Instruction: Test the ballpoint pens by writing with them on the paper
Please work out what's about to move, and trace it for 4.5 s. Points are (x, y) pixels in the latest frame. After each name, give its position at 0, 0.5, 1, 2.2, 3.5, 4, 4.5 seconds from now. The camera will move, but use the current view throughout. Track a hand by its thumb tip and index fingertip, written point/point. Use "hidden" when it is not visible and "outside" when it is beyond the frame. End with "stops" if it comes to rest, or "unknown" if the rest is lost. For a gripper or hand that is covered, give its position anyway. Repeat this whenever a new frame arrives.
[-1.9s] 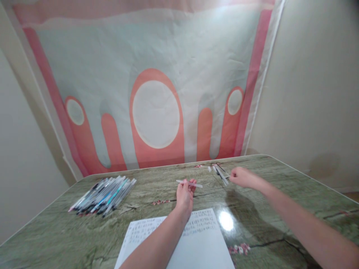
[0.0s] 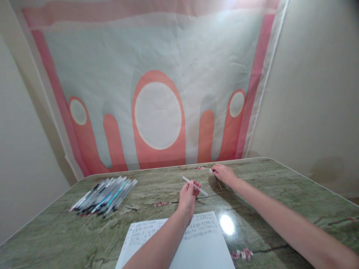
clear ballpoint pen: hidden hidden hidden hidden hidden (186, 191) (202, 214)
small translucent pen cap: hidden hidden hidden hidden hidden (194, 176) (207, 193)
left hand: (193, 182)/(195, 183) (193, 182)/(195, 183) (196, 183)/(199, 182) (197, 184)/(196, 182) (137, 188)/(138, 188) (194, 179)/(193, 184) (208, 190)/(211, 196)
right hand: (213, 173)/(213, 172) (213, 174)/(212, 172) (203, 192)/(204, 193) (220, 180)/(221, 181) (208, 195)/(208, 198) (208, 190)/(206, 193) (207, 187)/(204, 192)

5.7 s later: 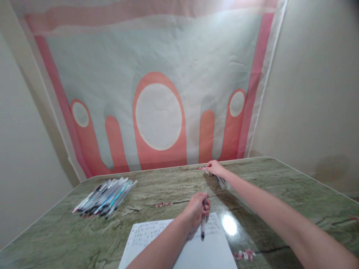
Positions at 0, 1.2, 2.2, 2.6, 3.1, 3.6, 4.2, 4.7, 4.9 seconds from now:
right hand: (206, 169)/(207, 170) (209, 173)/(203, 170) (206, 189)/(206, 193) (206, 188)/(208, 193) (207, 184)/(210, 189) (208, 171)/(208, 173) (207, 172)/(208, 174) stops

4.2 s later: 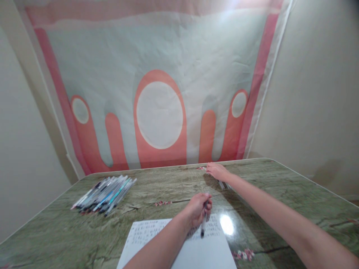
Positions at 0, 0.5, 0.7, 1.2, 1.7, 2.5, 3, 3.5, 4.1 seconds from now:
clear ballpoint pen: (205, 217) (205, 217) (205, 215) (198, 192) (197, 186) (196, 186) stops
left hand: (209, 194)/(210, 196) (209, 194)/(210, 196) (207, 192)/(209, 194) (188, 183)/(190, 183) (199, 186)/(198, 185) (197, 185)/(197, 186) (197, 185)/(196, 187) stops
right hand: (207, 172)/(207, 174) (207, 172)/(208, 174) (207, 173)/(207, 175) (208, 195)/(209, 208) (212, 189)/(215, 198) (212, 189)/(211, 196) stops

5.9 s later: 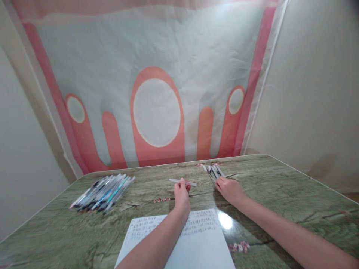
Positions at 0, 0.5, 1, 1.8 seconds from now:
right hand: (217, 183)/(219, 187) (215, 182)/(215, 185) (205, 169)/(206, 167) (203, 165)/(206, 165)

